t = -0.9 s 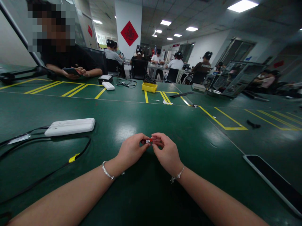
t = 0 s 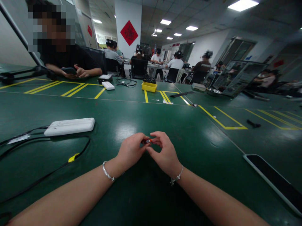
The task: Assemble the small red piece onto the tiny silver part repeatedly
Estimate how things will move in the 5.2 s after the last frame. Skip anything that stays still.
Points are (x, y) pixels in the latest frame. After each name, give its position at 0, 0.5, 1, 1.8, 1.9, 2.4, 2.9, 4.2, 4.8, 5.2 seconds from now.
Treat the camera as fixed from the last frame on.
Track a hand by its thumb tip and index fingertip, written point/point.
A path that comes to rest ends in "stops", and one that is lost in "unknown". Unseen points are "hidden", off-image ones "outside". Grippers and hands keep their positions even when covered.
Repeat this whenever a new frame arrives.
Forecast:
left hand: (147, 145)/(148, 142) (147, 149)/(148, 147) (149, 151)/(156, 142) (151, 152)/(151, 147) (151, 152)/(150, 147) (148, 149)/(149, 144) (148, 149)/(150, 144) (149, 149)/(150, 144) (147, 145)/(149, 135) (145, 147)/(148, 141)
right hand: (150, 148)/(151, 135) (152, 148)/(152, 139) (155, 148)/(152, 134) (151, 152)/(151, 138) (150, 152)/(150, 139) (151, 143)/(150, 144) (150, 143)/(151, 145) (151, 142)/(150, 145) (174, 130)/(175, 132) (213, 136)/(215, 138)

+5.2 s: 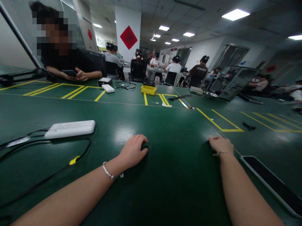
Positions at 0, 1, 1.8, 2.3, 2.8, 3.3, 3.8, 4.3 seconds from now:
small red plastic piece: hidden hidden (218, 140) hidden hidden hidden (154, 144) (153, 143)
left hand: (145, 149)/(148, 143) (147, 150)/(149, 137) (150, 152)/(152, 147) (148, 143)/(147, 140) (148, 142)/(146, 138) (149, 145)/(148, 140) stops
right hand: (211, 139)/(212, 140) (211, 137)/(208, 135) (149, 151)/(150, 148) (206, 139)/(205, 136) (211, 140)/(209, 139) (160, 140)/(161, 138) (155, 145)/(155, 142) (154, 143)/(155, 141)

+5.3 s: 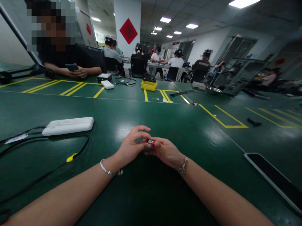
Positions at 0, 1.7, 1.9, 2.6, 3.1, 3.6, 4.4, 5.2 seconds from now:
tiny silver and black connector part: (150, 142) hidden (213, 142) hidden hidden (150, 142) (146, 137) (149, 138)
small red plastic piece: (153, 143) hidden (214, 144) (214, 144) (214, 144) (214, 144) hidden (152, 139)
left hand: (150, 144)/(151, 141) (146, 146)/(149, 140) (146, 145)/(149, 139) (146, 146)/(149, 144) (147, 146)/(150, 144) (149, 142)/(150, 144) (146, 136)/(148, 138) (148, 138)/(151, 140)
right hand: (156, 142)/(146, 141) (204, 134)/(211, 136) (172, 135)/(174, 126) (209, 134)/(216, 134) (206, 134)/(205, 132) (151, 144)/(148, 135) (165, 139)/(165, 135) (155, 140)/(155, 137)

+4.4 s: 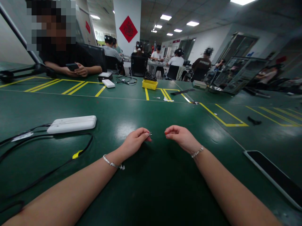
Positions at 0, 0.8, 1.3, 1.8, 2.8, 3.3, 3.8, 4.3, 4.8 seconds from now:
tiny silver and black connector part: (150, 134) (152, 136) (152, 137) (152, 140) (154, 141) (175, 140) (194, 139) (211, 138) (191, 139)
small red plastic piece: hidden (156, 136) (154, 137) (155, 140) hidden hidden hidden (212, 136) (212, 136)
left hand: (149, 134)/(151, 136) (150, 136)/(153, 138) (151, 137)/(154, 140) (151, 140)/(153, 143) (152, 141)/(154, 142) (153, 145)/(155, 136) (152, 145)/(154, 133) (152, 145)/(155, 133) (152, 145)/(156, 138)
right hand: (168, 137)/(167, 133) (157, 137)/(158, 135) (155, 138)/(156, 136) (154, 141)/(148, 137) (156, 142)/(149, 138) (177, 127)/(177, 131) (207, 134)/(213, 137) (154, 147)/(151, 139) (213, 135)/(214, 134)

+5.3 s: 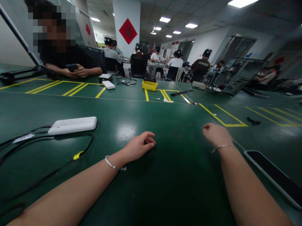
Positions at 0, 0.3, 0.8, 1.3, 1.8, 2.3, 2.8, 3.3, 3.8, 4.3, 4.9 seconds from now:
tiny silver and black connector part: (167, 140) (152, 141) (152, 140) (152, 139) (152, 139) (152, 140) (153, 141) (152, 141) (153, 141) stops
small red plastic piece: (211, 136) (211, 136) (211, 136) hidden hidden hidden hidden hidden (156, 142) (157, 141) hidden
left hand: (153, 145)/(155, 137) (155, 147)/(153, 139) (153, 143)/(152, 143) (152, 143)/(153, 141) (153, 143)/(153, 142) (152, 144)/(152, 143) (153, 145)/(153, 145) (152, 145)/(152, 144) (152, 144)/(153, 145) (153, 144)/(153, 144) (153, 143)/(158, 140)
right hand: (203, 131)/(202, 132) (153, 139)/(156, 137) (175, 131)/(173, 131) (189, 134)/(186, 134) (160, 140)/(156, 137) (157, 142)/(155, 140) (158, 141)/(156, 139) (155, 140)/(155, 138) (155, 140)/(157, 140) (154, 140)/(157, 139) (158, 140)/(152, 136)

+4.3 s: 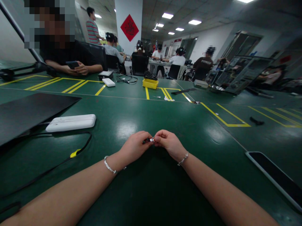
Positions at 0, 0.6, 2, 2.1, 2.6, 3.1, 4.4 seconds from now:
tiny silver and black connector part: (151, 140) (153, 141) hidden hidden (208, 136) hidden hidden
small red plastic piece: (155, 141) hidden hidden hidden (211, 137) stops
left hand: (152, 143)/(152, 143) (153, 142)/(157, 139) (147, 141)/(149, 132) (147, 142)/(149, 132) (147, 141)/(150, 133) (147, 141)/(150, 136) (148, 143)/(153, 141)
right hand: (153, 139)/(156, 138) (157, 139)/(152, 135) (206, 134)/(204, 133) (207, 134)/(207, 133) (152, 147)/(147, 137) (209, 134)/(212, 133) (155, 142)/(151, 142)

